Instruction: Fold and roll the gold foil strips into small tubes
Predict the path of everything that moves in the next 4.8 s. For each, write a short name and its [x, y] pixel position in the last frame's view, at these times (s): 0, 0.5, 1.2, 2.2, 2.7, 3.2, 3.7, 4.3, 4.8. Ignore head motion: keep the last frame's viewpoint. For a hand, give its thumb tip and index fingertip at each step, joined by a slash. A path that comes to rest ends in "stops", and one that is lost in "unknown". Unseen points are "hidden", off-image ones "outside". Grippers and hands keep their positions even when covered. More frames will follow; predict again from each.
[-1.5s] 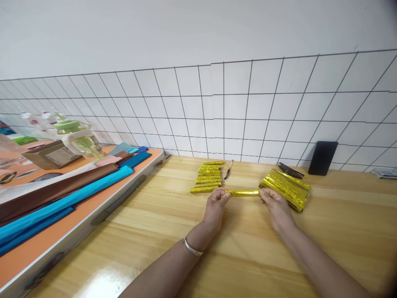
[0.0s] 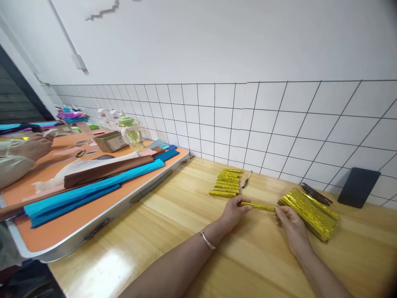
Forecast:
gold foil tube: [258, 206] [258, 207] [257, 211] [231, 174] [227, 177] [230, 176] [233, 174] hidden hidden
left hand: [254, 207]/[251, 203] [255, 210]/[251, 204] [255, 211]/[253, 207] [220, 187]/[214, 174] [221, 181]/[225, 172] [225, 176]/[228, 176] [232, 174]/[233, 168] [238, 202]/[240, 200] [239, 205]/[237, 207]
right hand: [279, 211]/[277, 211] [277, 211]/[276, 207] [269, 214]/[267, 207] [269, 214]/[265, 208] [265, 217]/[263, 211] [265, 217]/[262, 212] [266, 217]/[261, 212] [265, 220]/[259, 217] [257, 225]/[253, 227]

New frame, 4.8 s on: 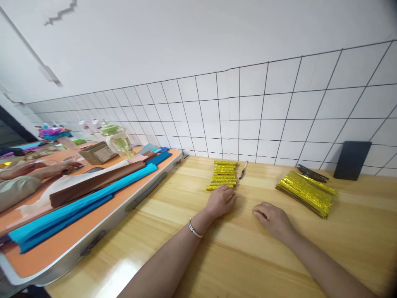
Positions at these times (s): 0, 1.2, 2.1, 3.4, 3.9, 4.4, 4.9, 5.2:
gold foil sheet with tan paper backing: [306, 192] [306, 192] [303, 188] [271, 198] [263, 228] [261, 225] [268, 233] [265, 233]
left hand: [236, 195]/[235, 197] [233, 196]/[231, 199] [235, 198]/[232, 202] [237, 193]/[235, 174] [250, 218]/[254, 211] [236, 200]/[240, 194] [259, 226]/[266, 218] [260, 230]/[260, 218]
right hand: [256, 212]/[253, 214] [308, 185]/[305, 185] [307, 199]/[304, 199] [291, 194]/[287, 194] [269, 202]/[267, 208] [267, 211]/[264, 211] [266, 204]/[262, 197] [251, 215]/[246, 202]

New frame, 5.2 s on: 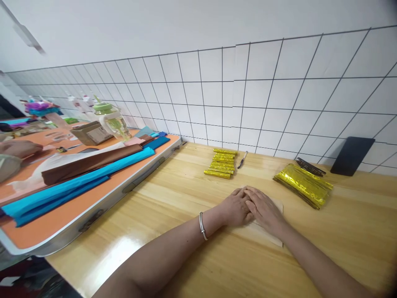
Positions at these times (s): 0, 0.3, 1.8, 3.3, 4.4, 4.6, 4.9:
gold foil tube: [217, 174] [217, 174] [217, 174] [217, 174] [223, 160] [225, 156] hidden
left hand: [256, 217]/[257, 206] [255, 219]/[260, 210] [218, 173]/[221, 171] [218, 167]/[220, 164] [219, 164]/[222, 160] [220, 162]/[223, 159] [221, 162]/[223, 157]

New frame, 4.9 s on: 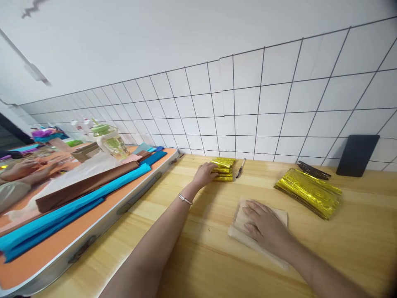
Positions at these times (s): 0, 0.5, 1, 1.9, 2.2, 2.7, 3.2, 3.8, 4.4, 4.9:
gold foil sheet with tan paper backing: [260, 232] [260, 232] [262, 235] [263, 236] [263, 236] [260, 235] [247, 216] [246, 223] [257, 241] [258, 243]
left hand: [217, 173]/[219, 167] [238, 233]/[241, 231] [232, 238]/[242, 238] [231, 250]/[240, 254] [231, 249]/[236, 253] [231, 234]/[238, 232] [218, 215]/[220, 213] [217, 217]/[221, 214] [230, 237]/[235, 243] [235, 227]/[230, 230]

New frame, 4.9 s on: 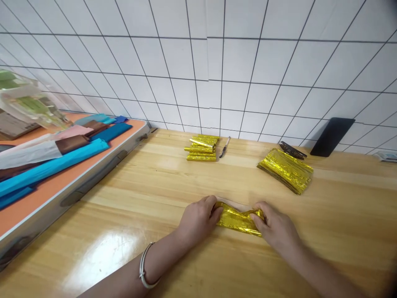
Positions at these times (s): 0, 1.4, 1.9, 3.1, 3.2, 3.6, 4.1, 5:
left hand: [219, 208]/[214, 211] [218, 205]/[217, 200] [218, 206]/[218, 203] [219, 206]/[215, 208] [218, 206]/[214, 208] [212, 204]/[206, 197] [214, 203]/[209, 193] [215, 205]/[212, 192]
right hand: [254, 214]/[255, 211] [257, 213]/[257, 215] [257, 213]/[256, 215] [264, 213]/[264, 216] [264, 214]/[263, 216] [263, 212]/[258, 208] [267, 211]/[262, 215] [265, 210]/[263, 203]

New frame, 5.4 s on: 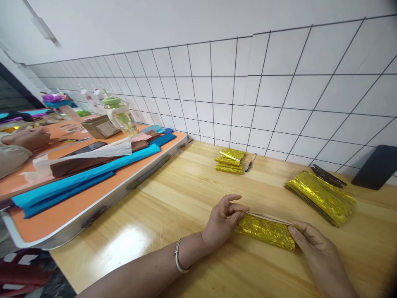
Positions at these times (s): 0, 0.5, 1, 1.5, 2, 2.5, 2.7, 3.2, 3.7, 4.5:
gold foil sheet with tan paper backing: [265, 229] [266, 228] [265, 228] [263, 234] [263, 236] [267, 237] [267, 239] [268, 240] [258, 236] [253, 239]
left hand: [246, 213]/[240, 199] [242, 219]/[240, 200] [243, 215]/[238, 197] [239, 216]/[242, 201] [244, 223]/[255, 218] [250, 240]/[258, 236] [249, 245]/[266, 243] [270, 248]/[275, 250] [270, 260]/[282, 246] [247, 269]/[253, 228]
right hand: [291, 231]/[288, 226] [292, 228]/[290, 222] [293, 228]/[290, 222] [286, 230]/[287, 236] [286, 232]/[287, 235] [287, 233]/[284, 230] [288, 232]/[281, 217] [286, 233]/[278, 221] [275, 245]/[267, 226] [260, 274]/[260, 234]

